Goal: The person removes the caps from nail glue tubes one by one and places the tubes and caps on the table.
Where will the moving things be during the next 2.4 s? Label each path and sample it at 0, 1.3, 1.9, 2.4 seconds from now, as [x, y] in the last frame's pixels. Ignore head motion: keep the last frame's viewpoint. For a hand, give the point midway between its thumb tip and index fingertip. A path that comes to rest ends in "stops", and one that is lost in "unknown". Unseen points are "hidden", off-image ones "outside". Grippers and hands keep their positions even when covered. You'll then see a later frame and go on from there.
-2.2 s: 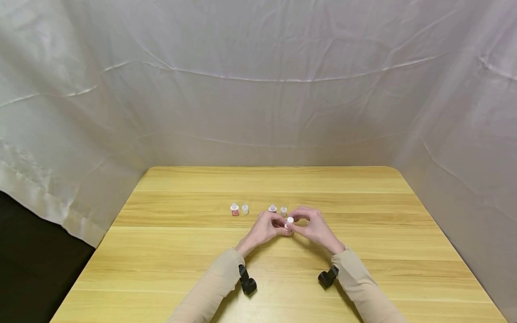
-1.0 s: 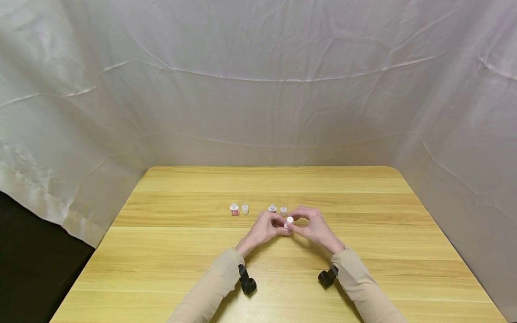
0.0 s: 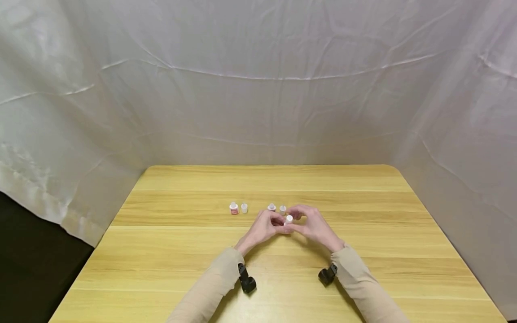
white nail glue cap with brush: [289, 219] [294, 216] [311, 213] [318, 210]
right hand: [287, 221] [293, 216] [310, 213] [320, 208]

